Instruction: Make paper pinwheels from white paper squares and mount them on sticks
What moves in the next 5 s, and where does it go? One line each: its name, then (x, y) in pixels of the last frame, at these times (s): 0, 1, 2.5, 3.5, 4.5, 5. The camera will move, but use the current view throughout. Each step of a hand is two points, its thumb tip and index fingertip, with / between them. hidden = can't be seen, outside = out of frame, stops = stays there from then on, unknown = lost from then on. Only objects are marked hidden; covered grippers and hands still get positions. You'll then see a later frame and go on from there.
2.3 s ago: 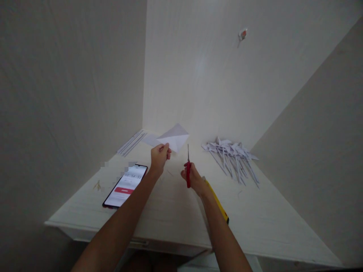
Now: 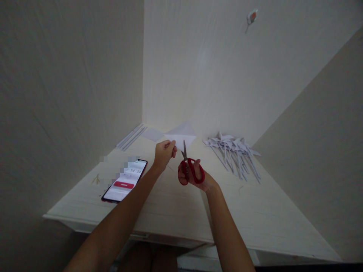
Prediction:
red-handled scissors: (189, 165) (189, 165) (191, 165) (191, 165) (207, 155) (207, 155)
creased white paper square: (181, 136) (180, 135) (180, 136) (181, 136) (190, 148) (199, 145)
left hand: (176, 141)/(175, 151) (176, 141)/(175, 151) (177, 142)/(176, 151) (174, 141)/(174, 150) (180, 144)/(180, 142) (192, 154)/(192, 156)
right hand: (197, 158)/(182, 170) (195, 156)/(182, 169) (195, 155)/(184, 170) (197, 156)/(186, 171) (196, 155)/(202, 157) (199, 154)/(203, 158)

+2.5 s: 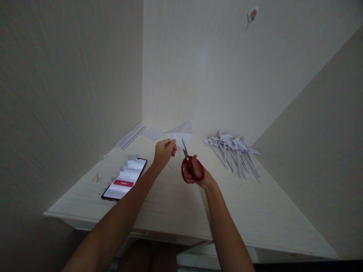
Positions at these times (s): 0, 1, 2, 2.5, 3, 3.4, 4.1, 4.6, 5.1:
red-handled scissors: (190, 163) (191, 163) (206, 154) (206, 153) (200, 155) (198, 155) (187, 160) (189, 162) (186, 165)
creased white paper square: (180, 134) (180, 134) (189, 147) (198, 143) (190, 146) (183, 139) (178, 133) stops
left hand: (176, 140)/(175, 150) (174, 140)/(173, 149) (180, 142)/(179, 141) (192, 153)/(191, 155) (185, 149)/(184, 156) (177, 143)/(177, 150) (171, 139)/(172, 146) stops
right hand: (194, 153)/(184, 168) (196, 155)/(185, 170) (196, 153)/(202, 156) (198, 153)/(203, 157) (195, 154)/(198, 155) (194, 156)/(194, 157) (182, 164)/(185, 163) (178, 167)/(189, 160) (186, 162)/(177, 169)

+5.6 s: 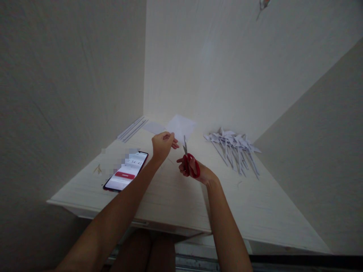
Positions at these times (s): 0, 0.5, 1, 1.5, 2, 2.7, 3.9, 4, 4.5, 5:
right hand: (191, 156)/(178, 163) (192, 156)/(179, 162) (193, 156)/(179, 163) (194, 156)/(180, 162) (195, 154)/(181, 163) (193, 154)/(184, 163) (192, 154)/(186, 165) stops

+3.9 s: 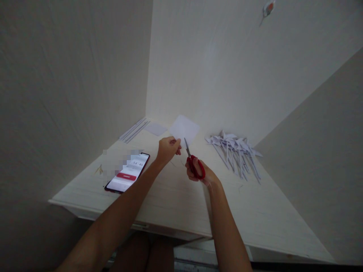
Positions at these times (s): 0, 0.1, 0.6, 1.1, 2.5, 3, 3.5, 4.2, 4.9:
red-handled scissors: (193, 161) (193, 161) (193, 161) (193, 162) (197, 165) (207, 153) (213, 153) (207, 154) (204, 151)
creased white paper square: (184, 130) (185, 130) (185, 130) (185, 130) (181, 131) (191, 154) (195, 149) (192, 142) (182, 134)
left hand: (181, 139)/(180, 147) (182, 140)/(181, 148) (182, 140)/(181, 148) (182, 140)/(181, 148) (176, 139)/(173, 147) (184, 148)/(184, 150) (187, 149)/(187, 148) (184, 144)/(183, 148) (177, 139)/(177, 143)
right hand: (195, 156)/(188, 168) (195, 156)/(188, 168) (195, 156)/(189, 169) (194, 156)/(189, 170) (197, 159)/(193, 174) (197, 155)/(202, 158) (204, 151)/(206, 153) (199, 151)/(201, 158) (197, 152)/(203, 151)

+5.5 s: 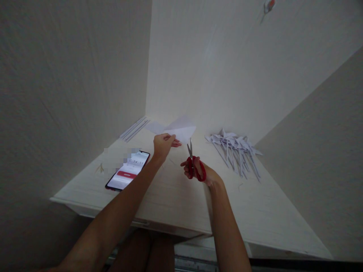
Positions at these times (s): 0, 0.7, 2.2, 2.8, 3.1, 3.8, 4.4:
red-handled scissors: (193, 162) (193, 162) (194, 160) (195, 160) (195, 159) (195, 160) (201, 167)
right hand: (196, 155)/(183, 166) (197, 154)/(182, 166) (199, 152)/(189, 166) (200, 151)/(191, 168) (199, 152)/(191, 169) (198, 152)/(192, 171) (198, 159)/(195, 178)

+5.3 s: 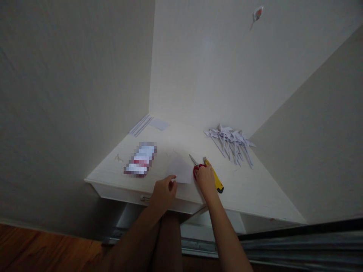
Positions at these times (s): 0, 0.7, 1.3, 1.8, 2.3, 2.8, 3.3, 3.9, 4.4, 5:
red-handled scissors: (197, 166) (194, 159) stops
creased white paper square: (179, 168) (177, 168) (177, 173) (176, 172) (178, 174) (179, 174) (178, 176) stops
left hand: (176, 181)/(177, 178) (181, 191)/(182, 183) (181, 188)/(180, 180) (180, 187)/(180, 179) (173, 178)/(176, 174) (168, 182)/(176, 176) (169, 183)/(179, 177) (179, 183)/(181, 179) (176, 182)/(183, 178) (172, 183)/(180, 179)
right hand: (200, 169)/(200, 171) (196, 161)/(196, 159) (183, 164)/(182, 161) (183, 164)/(180, 165) (183, 171)/(179, 171) (182, 172)/(179, 172) (183, 172)/(179, 171) (188, 182)/(181, 173) (188, 179)/(179, 174) (188, 168)/(187, 158)

